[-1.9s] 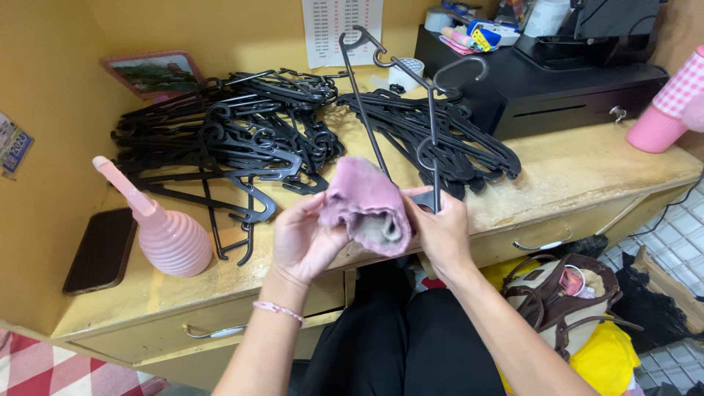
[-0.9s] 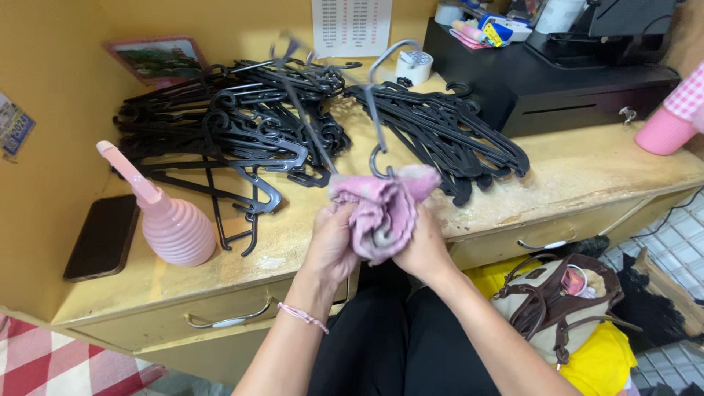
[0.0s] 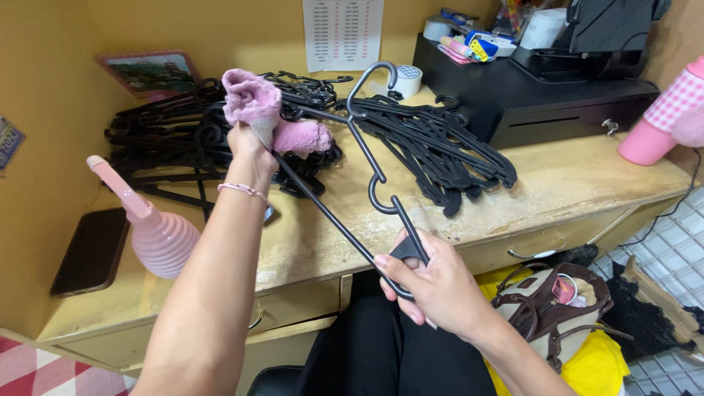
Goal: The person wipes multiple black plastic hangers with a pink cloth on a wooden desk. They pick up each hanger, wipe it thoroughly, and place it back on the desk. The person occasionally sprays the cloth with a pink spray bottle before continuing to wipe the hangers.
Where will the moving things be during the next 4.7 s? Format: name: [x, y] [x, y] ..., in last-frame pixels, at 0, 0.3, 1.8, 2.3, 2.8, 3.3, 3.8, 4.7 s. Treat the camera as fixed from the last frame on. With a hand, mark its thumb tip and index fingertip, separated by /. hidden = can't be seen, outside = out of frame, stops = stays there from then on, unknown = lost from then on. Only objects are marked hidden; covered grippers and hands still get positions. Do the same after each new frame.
pink and grey cloth: [264, 112] [282, 121] [389, 197] [319, 159] [263, 148] [301, 169] [320, 192] [365, 227]
black plastic hanger: [336, 176] [345, 173] [359, 142] [342, 182] [334, 188] [403, 210] [425, 202] [433, 139]
left hand: [249, 100]/[262, 104] [259, 107]/[274, 102] [364, 185]/[377, 178] [303, 158]/[311, 150] [240, 132]/[250, 136] [276, 165]/[283, 159] [298, 179]/[299, 168] [346, 202]/[355, 198]
right hand: [380, 258]/[395, 269] [378, 247]/[389, 257] [372, 217]/[369, 212] [362, 251]/[376, 261] [400, 263]/[410, 262] [341, 209]/[352, 208] [397, 147]/[381, 157] [371, 127]/[372, 147]

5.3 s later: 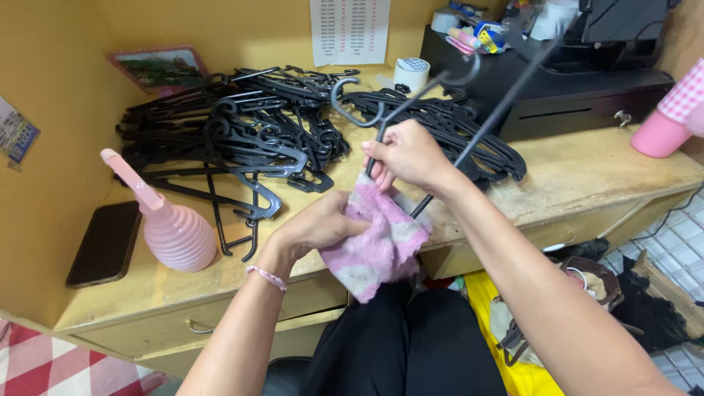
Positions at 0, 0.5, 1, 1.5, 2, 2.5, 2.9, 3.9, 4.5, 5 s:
pink and grey cloth: [374, 236] [368, 203] [371, 220] [373, 214] [296, 219] [341, 215] [309, 204] [345, 178] [396, 216] [358, 176]
black plastic hanger: [429, 143] [450, 141] [430, 150] [433, 145] [455, 126] [382, 118] [402, 143] [369, 166] [386, 160] [374, 168]
left hand: [368, 222]/[372, 221] [349, 179]/[348, 191] [362, 200]/[370, 201] [357, 188]/[360, 190] [308, 198]/[321, 190] [312, 195]/[330, 213] [292, 201]/[321, 184] [328, 154]/[346, 160] [377, 202]/[374, 196] [330, 149]/[341, 186]
right hand: [368, 143]/[372, 161] [391, 123]/[388, 141] [370, 144]/[372, 161] [372, 135]/[371, 153] [396, 104]/[394, 127] [413, 111]/[434, 111] [453, 92]/[431, 123] [397, 133]/[386, 166] [427, 125]/[422, 128] [398, 138]/[399, 136]

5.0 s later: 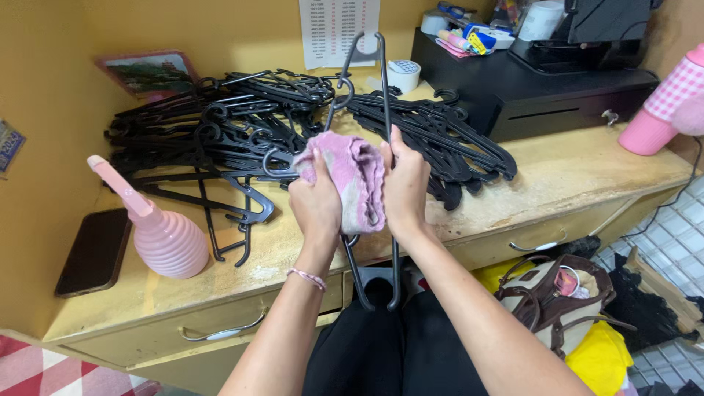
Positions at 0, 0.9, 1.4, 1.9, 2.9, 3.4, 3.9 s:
pink and grey cloth: [348, 179] [284, 202] [328, 166] [346, 269] [312, 163] [329, 174] [243, 185]
black plastic hanger: [363, 171] [378, 146] [377, 167] [386, 165] [366, 178] [374, 178] [412, 150]
left hand: [319, 153]/[331, 190] [336, 189]/[331, 170] [327, 160]/[324, 150] [345, 244]/[366, 225] [296, 157]/[307, 162] [306, 141]/[317, 144] [242, 170]/[264, 158]
right hand: [386, 141]/[387, 139] [406, 119]/[413, 105] [404, 143]/[410, 125] [392, 136]/[379, 120] [387, 153]/[392, 139] [391, 154]/[389, 138] [432, 127]/[430, 113]

